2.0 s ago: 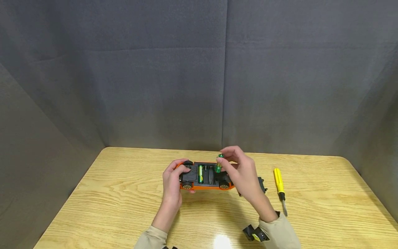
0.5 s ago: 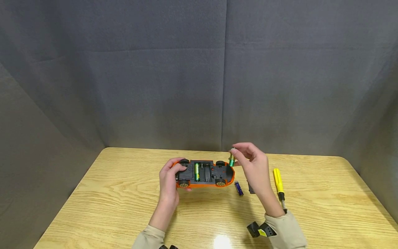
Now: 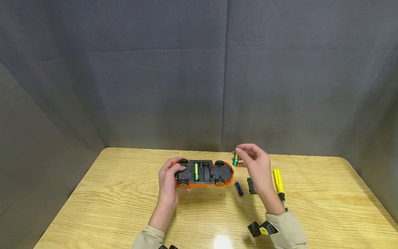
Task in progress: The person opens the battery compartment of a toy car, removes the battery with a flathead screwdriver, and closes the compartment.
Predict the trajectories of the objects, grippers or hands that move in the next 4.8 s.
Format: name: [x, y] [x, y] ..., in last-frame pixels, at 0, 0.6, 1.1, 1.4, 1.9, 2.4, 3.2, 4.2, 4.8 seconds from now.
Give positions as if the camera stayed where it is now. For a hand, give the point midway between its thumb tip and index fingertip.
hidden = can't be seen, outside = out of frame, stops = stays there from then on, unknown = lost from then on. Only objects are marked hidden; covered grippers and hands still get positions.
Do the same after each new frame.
orange toy car: [203, 174] [203, 173] [201, 173] [200, 172] [193, 174] [191, 175] [193, 177] [198, 178] [198, 179]
green AA battery: [236, 158] [237, 160] [237, 162] [237, 163] [238, 165] [243, 174] [247, 185] stops
left hand: [186, 162] [186, 162] [185, 161] [184, 161] [178, 162] [175, 164] [177, 165] [182, 166] [182, 166]
right hand: [236, 148] [237, 149] [236, 152] [236, 153] [237, 155] [240, 163] [244, 173] [243, 175] [243, 176]

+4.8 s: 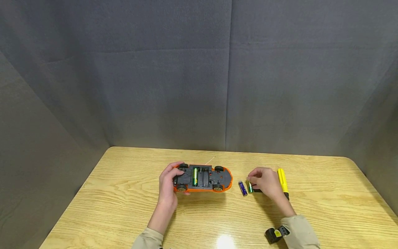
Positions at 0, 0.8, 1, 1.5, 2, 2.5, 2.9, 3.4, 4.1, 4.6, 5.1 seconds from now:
right hand: [246, 176] [245, 176] [245, 176] [245, 177] [249, 163] [239, 157] [228, 160] [216, 162] [207, 171] [205, 171] [204, 173]

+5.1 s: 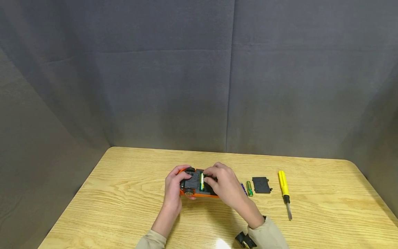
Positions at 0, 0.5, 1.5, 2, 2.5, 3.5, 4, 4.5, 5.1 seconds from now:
green AA battery: [202, 182] [204, 184] [204, 181] [216, 173] [222, 169] [239, 164] [244, 163] [247, 163] [251, 166]
right hand: [204, 174] [207, 174] [204, 172] [214, 164] [219, 159] [237, 155] [242, 154] [245, 155] [248, 157]

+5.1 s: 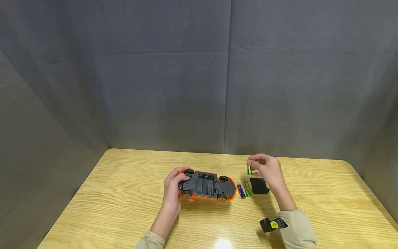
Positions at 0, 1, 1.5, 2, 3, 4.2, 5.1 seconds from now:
green AA battery: [249, 167] [251, 182] [251, 187] [251, 190] stops
black battery compartment cover: [259, 185] [259, 185] [259, 185] [259, 185] [259, 185] hidden [260, 173]
right hand: [246, 158] [247, 170] [247, 176] [249, 177] [258, 171] unknown

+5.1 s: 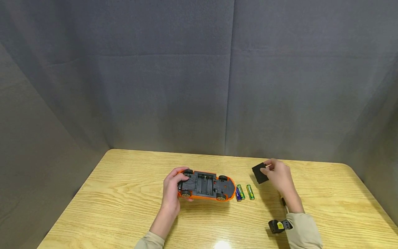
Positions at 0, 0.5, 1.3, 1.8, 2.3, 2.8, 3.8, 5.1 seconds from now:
black battery compartment cover: [261, 173] [260, 169] [255, 164] [248, 161] [238, 165] [226, 173] [214, 181] [208, 184]
right hand: [260, 165] [260, 160] [256, 155] [252, 153] [243, 156] [230, 162] [220, 169] [214, 172]

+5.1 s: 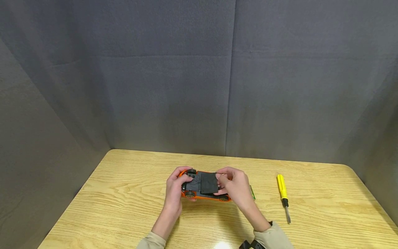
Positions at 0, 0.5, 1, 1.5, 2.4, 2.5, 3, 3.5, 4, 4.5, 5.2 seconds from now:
orange toy car: [207, 185] [208, 185] [206, 182] [204, 180] [207, 179] [208, 178] [208, 176] [209, 172] [207, 171] [206, 172] [213, 172]
black battery compartment cover: [210, 183] [210, 184] [207, 181] [208, 175] [208, 175] [208, 175] [208, 175] [208, 175] [208, 175] hidden hidden
left hand: [194, 171] [194, 171] [191, 169] [189, 168] [194, 169] [195, 169] [194, 168] [192, 165] [195, 164] [207, 171] [208, 174]
right hand: [215, 172] [215, 173] [217, 169] [215, 171] [219, 167] [220, 166] [223, 164] stops

